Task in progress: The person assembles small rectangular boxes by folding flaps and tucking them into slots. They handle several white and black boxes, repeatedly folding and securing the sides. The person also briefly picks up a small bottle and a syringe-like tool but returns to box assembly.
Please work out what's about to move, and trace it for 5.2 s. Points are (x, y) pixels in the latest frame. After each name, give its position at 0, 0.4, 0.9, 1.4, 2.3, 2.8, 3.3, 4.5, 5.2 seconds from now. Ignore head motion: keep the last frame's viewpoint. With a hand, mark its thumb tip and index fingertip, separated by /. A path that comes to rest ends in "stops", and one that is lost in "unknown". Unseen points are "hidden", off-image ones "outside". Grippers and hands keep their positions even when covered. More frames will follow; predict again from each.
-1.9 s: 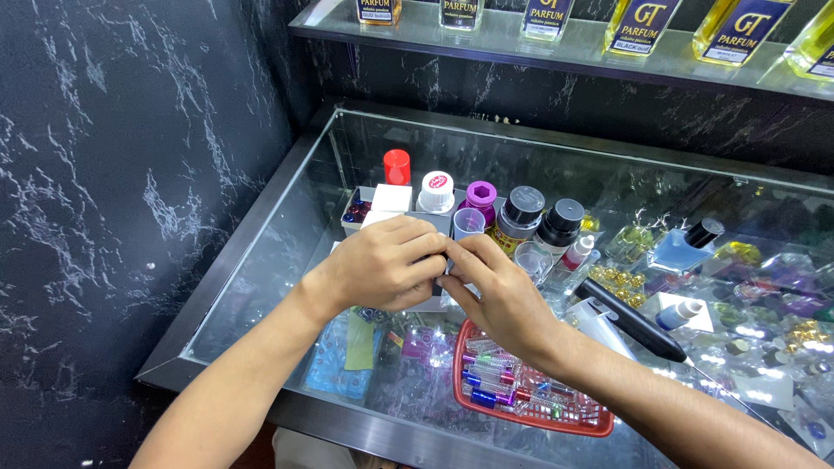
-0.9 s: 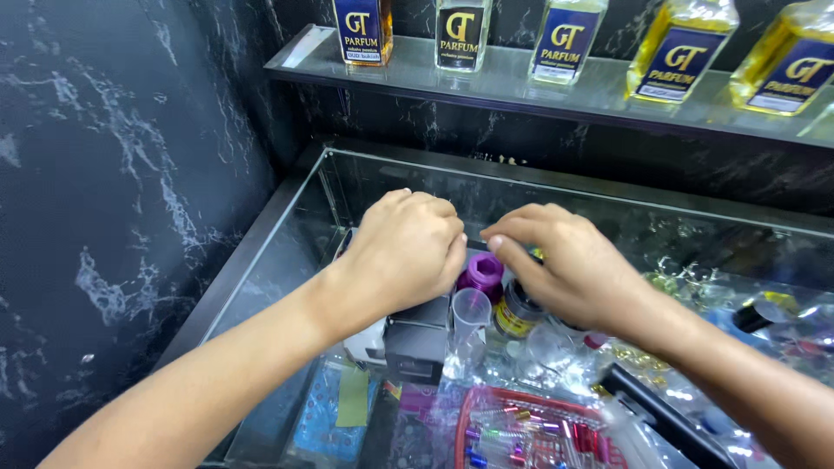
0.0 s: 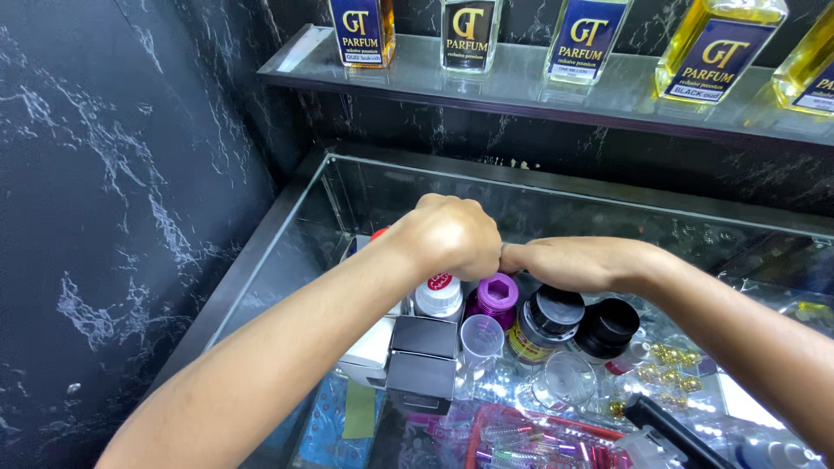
black cardboard perfume box: hidden (523, 276) (505, 266) (504, 264) outside outside outside outside outside
left hand: (475, 250)/(463, 262) (453, 255)/(446, 250) (459, 272)/(460, 265) (487, 263)/(489, 242) outside outside outside outside outside
right hand: (490, 253)/(495, 292) (484, 259)/(490, 291) (508, 294)/(498, 252) (505, 278)/(501, 261) outside outside outside outside outside

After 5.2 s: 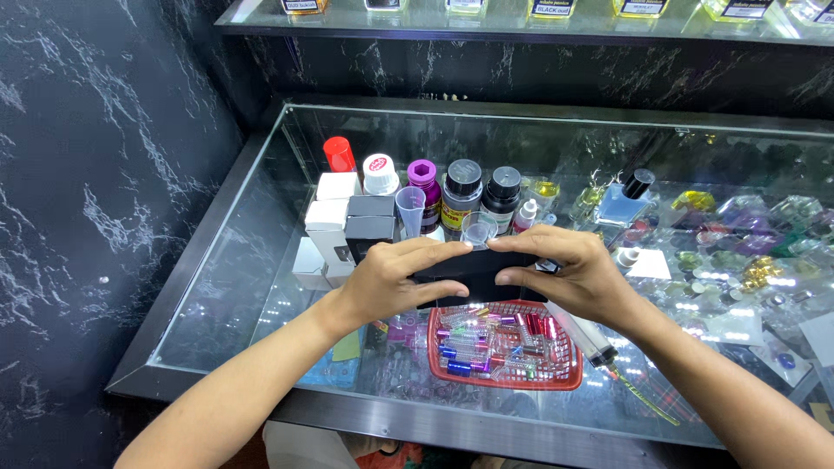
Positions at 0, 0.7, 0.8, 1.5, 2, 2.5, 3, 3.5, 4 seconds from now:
black cardboard perfume box: (480, 276) (486, 275) (487, 274) (498, 272) (499, 268) (497, 266) (488, 269) (487, 258) (486, 257)
left hand: (465, 288)/(472, 246) (472, 310)/(482, 246) (471, 302)/(480, 244) (469, 287)/(476, 251) (463, 279)/(470, 256) (475, 299)/(479, 243) (473, 305)/(481, 234) (475, 300)/(476, 228) (473, 301)/(474, 229)
right hand: (497, 274)/(490, 241) (503, 276)/(495, 234) (503, 273)/(495, 231) (499, 302)/(494, 240) (504, 270)/(503, 262) (513, 261)/(511, 234) (541, 242)/(526, 220) (542, 258)/(526, 207) (548, 247)/(533, 196)

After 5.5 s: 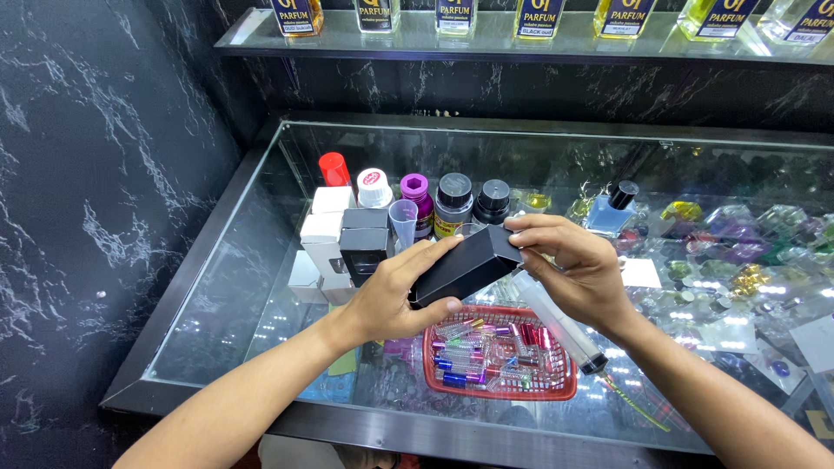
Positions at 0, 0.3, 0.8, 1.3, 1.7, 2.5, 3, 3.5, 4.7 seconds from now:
black cardboard perfume box: (465, 267) (465, 268) (464, 270) (472, 283) (471, 289) stops
left hand: (459, 304)/(461, 238) (460, 305)/(462, 238) (460, 307)/(462, 239) (469, 322)/(472, 248) (463, 334)/(466, 234) (482, 311)/(471, 263) (481, 321)/(468, 270) (484, 323)/(453, 279) (490, 325)/(483, 235)
right hand: (522, 253)/(516, 237) (519, 254)/(513, 245) (519, 260)/(510, 255) (507, 291)/(497, 266) (494, 309)/(506, 284) (483, 311)/(490, 276) (490, 294)/(501, 261) (515, 278)/(483, 260) (485, 316)/(487, 254)

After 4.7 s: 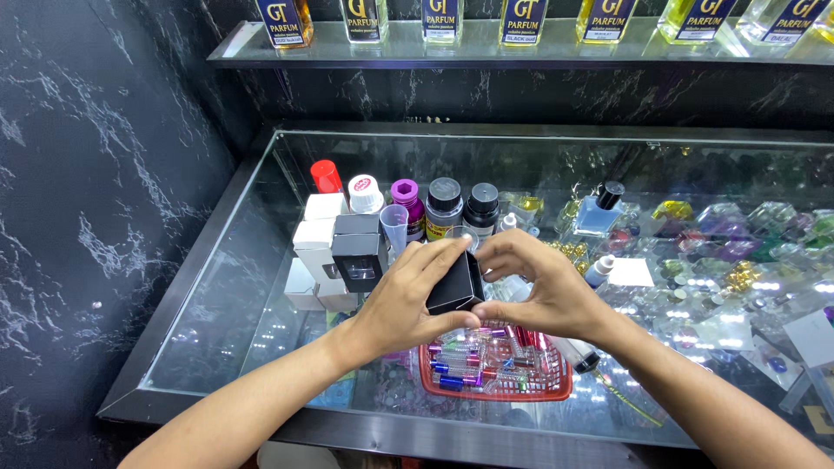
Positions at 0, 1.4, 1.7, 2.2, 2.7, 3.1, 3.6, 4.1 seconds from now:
black cardboard perfume box: (455, 285) (415, 236) (489, 225) (491, 225) (453, 281) (451, 288) stops
blue perfume bottle with black cap: (598, 211) (507, 207) (504, 199) (528, 188) (493, 260) (485, 269) (478, 276) (471, 279)
left hand: (479, 323)/(470, 236) (491, 247)/(486, 197) (495, 240)/(485, 186) (515, 245)/(497, 177) (488, 315)/(473, 230) (481, 316)/(467, 248) stops
right hand: (474, 315)/(475, 254) (508, 217)/(503, 178) (496, 201)/(506, 175) (526, 169)/(532, 160) (495, 272)/(517, 232) (491, 293)/(503, 245) (483, 304)/(488, 259) (479, 301)/(476, 276)

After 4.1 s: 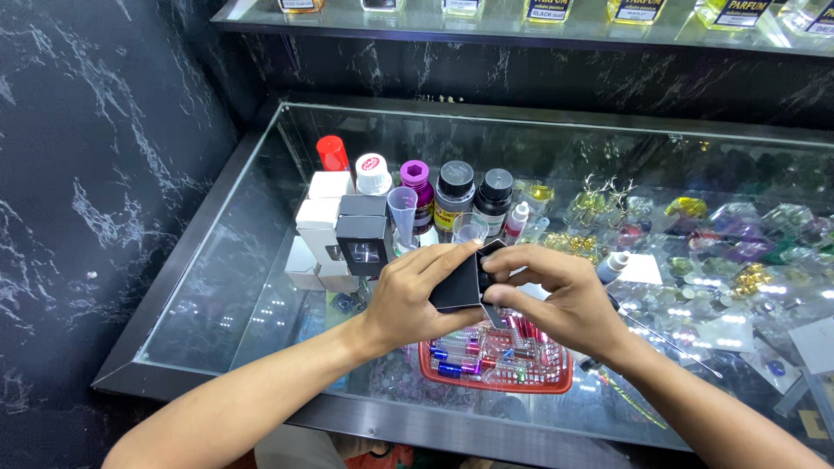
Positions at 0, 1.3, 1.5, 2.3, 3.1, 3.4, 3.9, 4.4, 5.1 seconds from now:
black cardboard perfume box: (464, 280) (467, 290) (470, 287) (467, 281) (461, 281) (460, 281) (458, 278) (454, 272) (444, 273)
left hand: (493, 313)/(482, 241) (495, 321)/(487, 251) (493, 317)/(484, 249) (491, 305)/(483, 244) (490, 304)/(483, 245) (490, 303)/(484, 243) (487, 300)/(480, 240) (480, 296)/(461, 236) (447, 285)/(444, 255)
right hand: (489, 293)/(488, 266) (487, 279)/(483, 272) (487, 277)/(488, 255) (505, 270)/(498, 249) (485, 288)/(478, 260) (485, 290)/(481, 274) (485, 286)/(490, 261) (486, 285)/(469, 261) (465, 277)/(459, 247)

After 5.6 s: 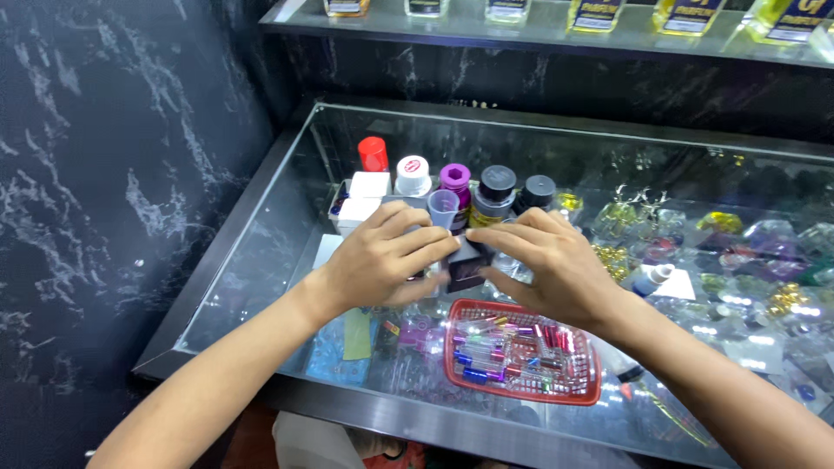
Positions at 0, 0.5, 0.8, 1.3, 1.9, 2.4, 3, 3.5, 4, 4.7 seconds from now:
black cardboard perfume box: (465, 262) (396, 277) (390, 272) (389, 266) (402, 288) (420, 298) stops
large clear plastic syringe: (615, 360) (615, 360) (615, 360) (615, 360) (615, 360) (601, 348) (558, 340) (555, 338) (478, 345) (478, 345)
black handheld mixer with metal rod: (636, 311) (636, 311) (636, 311) (636, 311) (591, 286) (545, 261) (535, 296) (485, 308) stops
small dark blue dropper bottle with white cap: (652, 279) (652, 279) (652, 279) (652, 279) (652, 279) (652, 279) (652, 279) (649, 280) (647, 281) (602, 243)
left hand: (452, 270)/(454, 244) (401, 290)/(402, 262) (395, 282)/(398, 259) (404, 283)/(400, 255) (427, 310)/(410, 278) (555, 331)/(565, 332) (529, 324)/(528, 315) (544, 356)/(531, 314) (620, 293)/(621, 294) (611, 338)/(596, 307)
right hand: (480, 268)/(473, 238) (421, 290)/(413, 265) (419, 286)/(411, 262) (418, 275)/(411, 256) (533, 245)/(537, 231) (564, 273)/(561, 261) (541, 304)/(534, 297) (591, 285)/(592, 275) (645, 312)/(657, 264) (625, 269)/(632, 235)

